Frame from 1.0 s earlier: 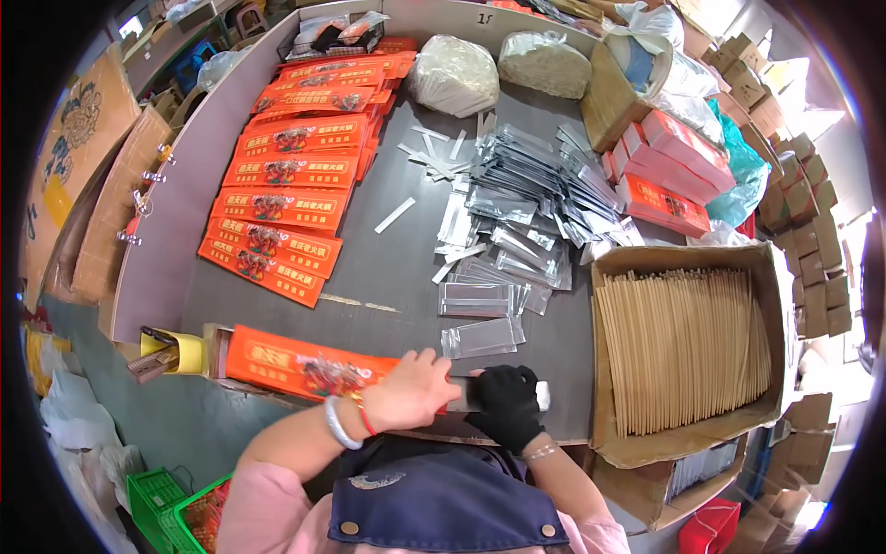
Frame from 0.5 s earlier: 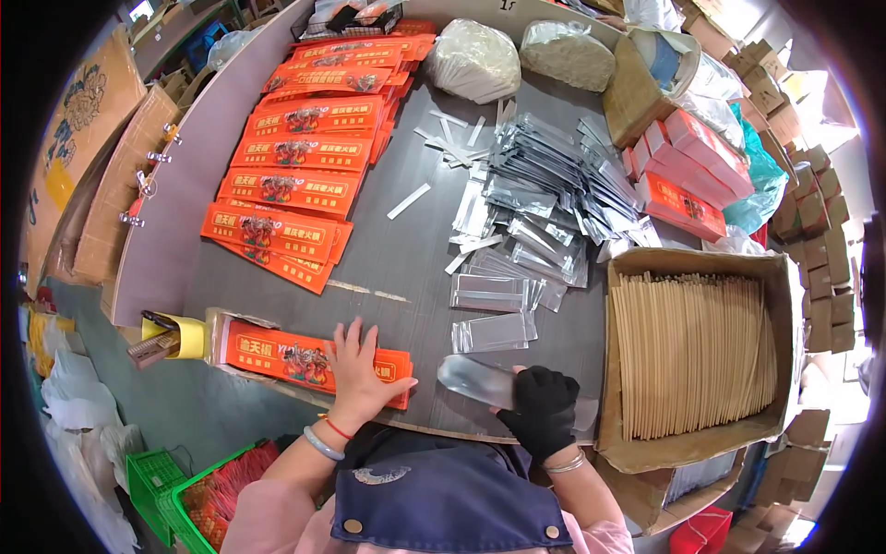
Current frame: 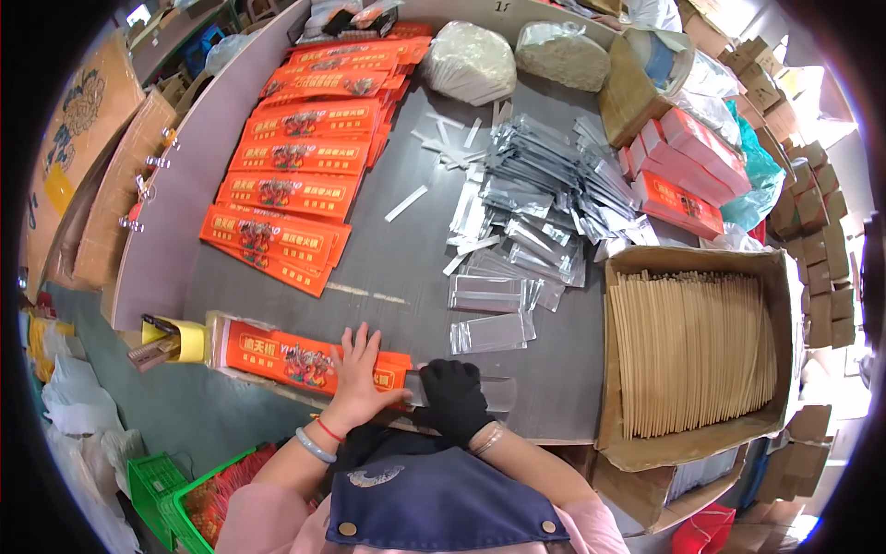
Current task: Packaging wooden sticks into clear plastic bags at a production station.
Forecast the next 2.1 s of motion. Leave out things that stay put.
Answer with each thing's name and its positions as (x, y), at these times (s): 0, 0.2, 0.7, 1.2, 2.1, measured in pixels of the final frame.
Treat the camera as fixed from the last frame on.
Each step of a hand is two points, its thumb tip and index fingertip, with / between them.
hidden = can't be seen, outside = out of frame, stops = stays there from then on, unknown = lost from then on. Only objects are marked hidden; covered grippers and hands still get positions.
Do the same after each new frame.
small clear plastic packet: hidden hidden (472, 225) (460, 332) (456, 345)
left hand: (408, 389)/(376, 331) (452, 309)/(440, 266) (460, 226)/(451, 227) (441, 346)/(431, 335) (436, 397)/(433, 384)
right hand: (419, 413)/(429, 370) (483, 386)/(504, 351) (612, 385)/(625, 383) (608, 388)/(618, 387) (549, 388)/(545, 374)

